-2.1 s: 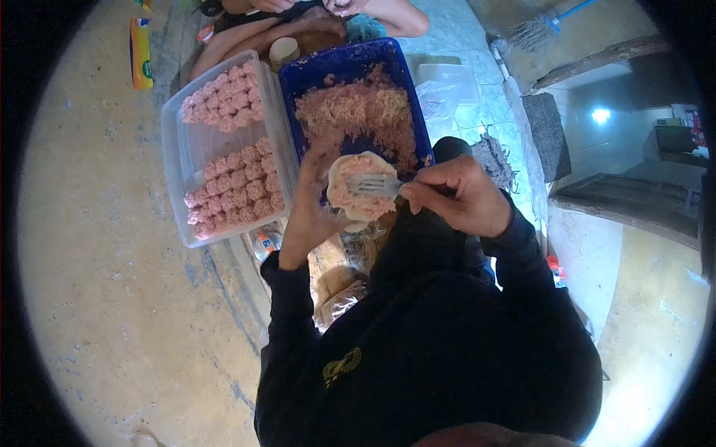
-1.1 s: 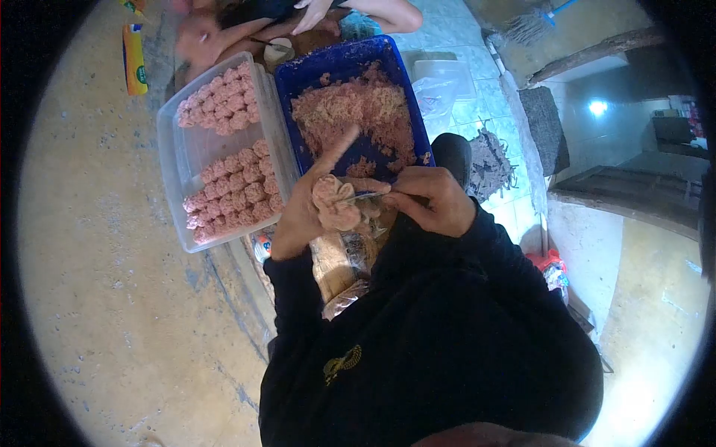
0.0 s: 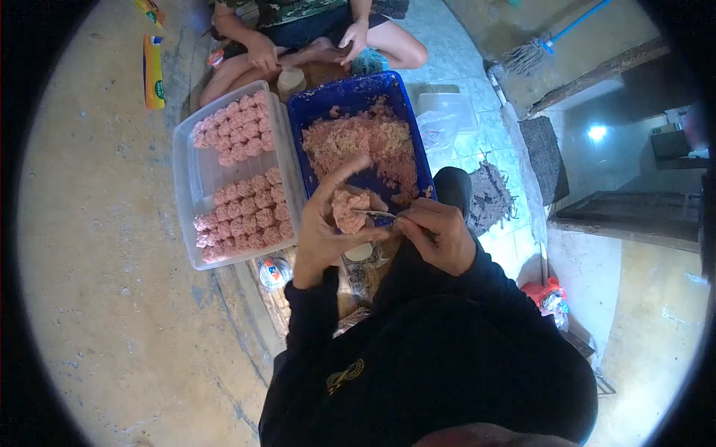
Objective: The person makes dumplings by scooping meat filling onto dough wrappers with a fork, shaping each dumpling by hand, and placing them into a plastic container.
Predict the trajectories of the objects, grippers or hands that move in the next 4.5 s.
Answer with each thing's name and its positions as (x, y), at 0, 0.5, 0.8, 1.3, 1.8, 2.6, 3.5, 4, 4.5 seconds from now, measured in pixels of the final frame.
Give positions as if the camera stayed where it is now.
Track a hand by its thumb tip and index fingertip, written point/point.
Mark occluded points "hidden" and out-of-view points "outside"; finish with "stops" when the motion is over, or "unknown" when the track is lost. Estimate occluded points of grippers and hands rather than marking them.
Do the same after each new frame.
metal fork: (380, 213) (386, 201) (394, 199) (395, 211) (384, 206) (390, 207) (400, 212) (399, 215) (407, 215)
meat dumpling in round wrapper: (350, 209) (356, 205) (363, 196) (365, 207) (361, 201) (370, 210) (381, 216) (372, 219) (358, 191)
left hand: (391, 219)/(369, 177) (385, 210)/(370, 201) (390, 210)/(376, 190) (399, 213)/(384, 205) (392, 203)/(377, 201) (399, 215)/(384, 207) (405, 232)/(400, 212) (405, 230)/(389, 221) (377, 199)/(364, 178)
right hand: (402, 222)/(405, 221) (404, 203)/(406, 198) (412, 205)/(409, 197) (417, 221)/(410, 210) (401, 215)/(398, 206) (409, 211)/(406, 204) (420, 214)/(414, 207) (420, 217)/(414, 209) (428, 223)/(418, 213)

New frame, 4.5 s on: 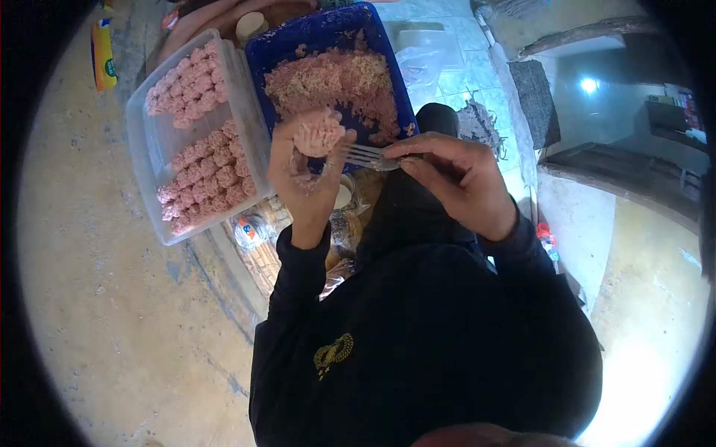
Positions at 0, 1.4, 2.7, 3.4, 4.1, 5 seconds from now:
metal fork: (380, 160) (421, 154) (351, 146) (434, 125) (416, 138) hidden
meat dumpling in round wrapper: (318, 134) (317, 142) (323, 142) (159, 167) (169, 169) (169, 169)
left hand: (343, 142)/(324, 117) (340, 141)/(331, 139) (348, 135)/(334, 132) (165, 169)/(167, 149) (166, 171)/(161, 147) (338, 207)/(341, 197)
right hand: (409, 169)/(395, 156) (445, 176)/(431, 153) (380, 154)/(389, 152) (449, 139)/(450, 140) (421, 144)/(427, 144) (338, 145)/(339, 140)

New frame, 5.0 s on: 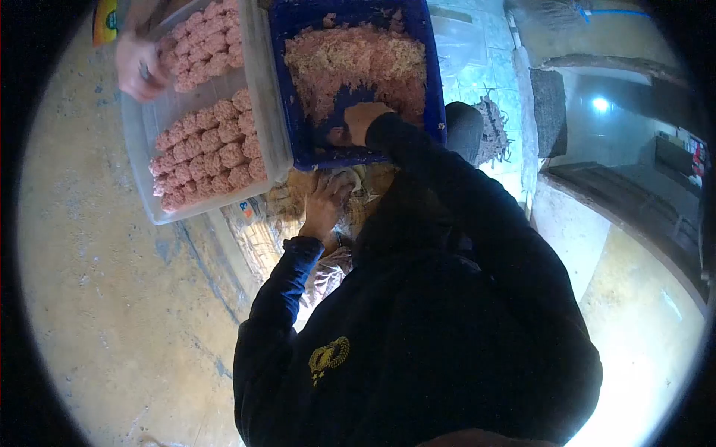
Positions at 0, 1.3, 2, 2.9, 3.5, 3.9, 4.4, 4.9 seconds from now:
metal fork: hidden (369, 117) hidden (345, 171) (338, 155) (333, 144) (368, 148) (380, 166)
meat dumpling in round wrapper: hidden (335, 198) (343, 203) (336, 180) (315, 193) (309, 187) (337, 135) (354, 156)
left hand: (346, 195)/(351, 185) (326, 185)/(340, 176) (336, 189)/(348, 184) (310, 172)/(324, 160) (307, 189)/(313, 177) (292, 180)/(304, 169) (311, 136)/(328, 118) (327, 155)/(357, 127)
right hand: (357, 130)/(358, 125) (384, 114)/(388, 107) (336, 137)/(343, 133) (364, 178)/(355, 170) (332, 137)/(339, 131) (343, 143)/(346, 150) (400, 155)/(388, 149) (406, 167)/(403, 162)

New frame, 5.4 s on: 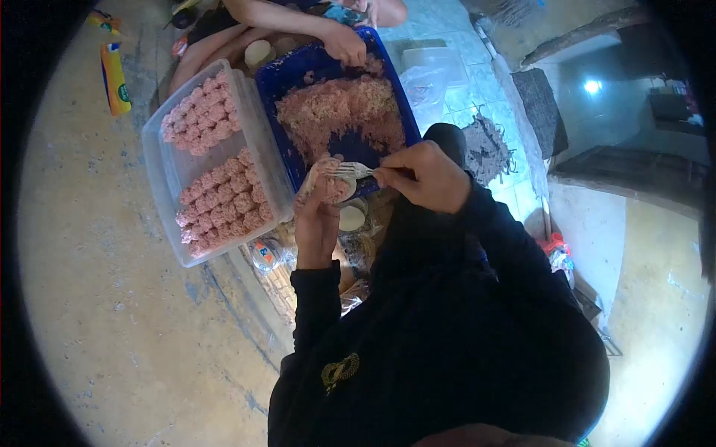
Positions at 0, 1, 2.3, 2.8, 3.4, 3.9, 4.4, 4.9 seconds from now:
metal fork: (360, 171) (424, 149) (365, 180) (373, 189) (363, 179) (370, 188) (370, 179) (358, 184)
left hand: (320, 174)/(326, 155) (320, 173)/(326, 159) (324, 171)/(338, 154) (353, 198)/(338, 167) (375, 204)/(371, 172) (348, 180)/(374, 144) (392, 195)/(367, 144) (372, 188)/(347, 164)
right hand: (379, 172)/(383, 170) (439, 150)/(444, 148) (385, 179)/(397, 180) (388, 190)/(398, 191) (391, 181)/(392, 179) (391, 190)/(391, 186) (393, 188)/(397, 188) (382, 195)/(382, 196)

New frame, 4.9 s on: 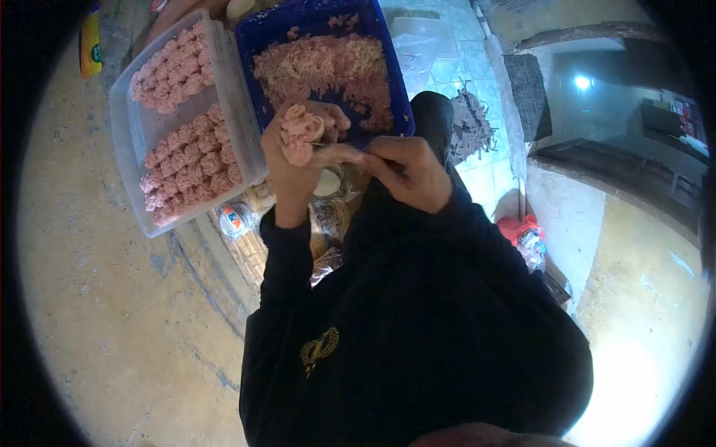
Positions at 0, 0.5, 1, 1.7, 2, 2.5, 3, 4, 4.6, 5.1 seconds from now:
metal fork: (341, 145) (342, 135) (357, 140) (356, 148) (356, 149) (359, 141) (365, 148) (391, 145) (358, 161) (357, 163)
meat dumpling in round wrapper: (300, 133) (307, 128) (312, 139) (311, 134) (311, 132) (324, 134) (332, 135) (297, 138) (332, 149) (334, 157)
left hand: (359, 150)/(332, 121) (340, 152)/(340, 125) (349, 140)/(340, 128) (352, 149)/(342, 133) (353, 141)/(335, 135) (366, 139)/(351, 134) (368, 138)/(353, 133) (331, 136)/(324, 120) (364, 165)/(353, 151) (375, 172)/(358, 160)
right hand: (367, 159)/(366, 160) (366, 146)/(371, 148) (379, 146)/(395, 147) (389, 160)/(384, 145) (389, 165)/(383, 149) (398, 161)/(390, 140) (395, 159)/(386, 144) (406, 168)/(401, 151) (399, 172)/(385, 152) (398, 175)/(397, 161)

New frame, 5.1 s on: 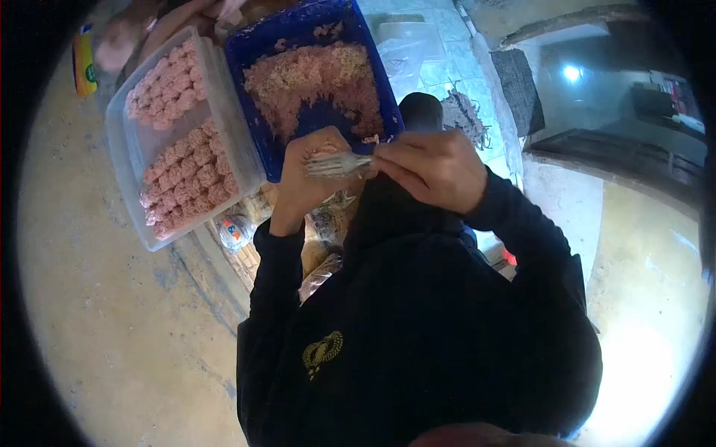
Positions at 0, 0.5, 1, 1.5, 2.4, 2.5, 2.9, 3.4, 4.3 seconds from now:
metal fork: (346, 163) (344, 156) (370, 163) (411, 122) (368, 140) (368, 143) (381, 145) (395, 118) hidden
meat dumpling in round wrapper: (323, 160) (312, 155) (328, 161) (313, 151) (124, 162) (120, 165) (135, 175) stops
left hand: (364, 171)/(347, 161) (349, 147)/(334, 140) (376, 175)/(363, 137) (369, 166)/(352, 126) (139, 171)/(135, 144) (130, 173)/(128, 149) (140, 182)/(143, 166) (137, 167)/(133, 153) (321, 239)/(325, 220)
right hand: (386, 171)/(384, 158) (380, 165)/(384, 158) (410, 168)/(409, 167) (441, 139)/(440, 144) (398, 150)/(397, 155) (397, 152)/(396, 155) (406, 153)/(409, 158) (412, 124)/(414, 123) (358, 123)/(355, 111)

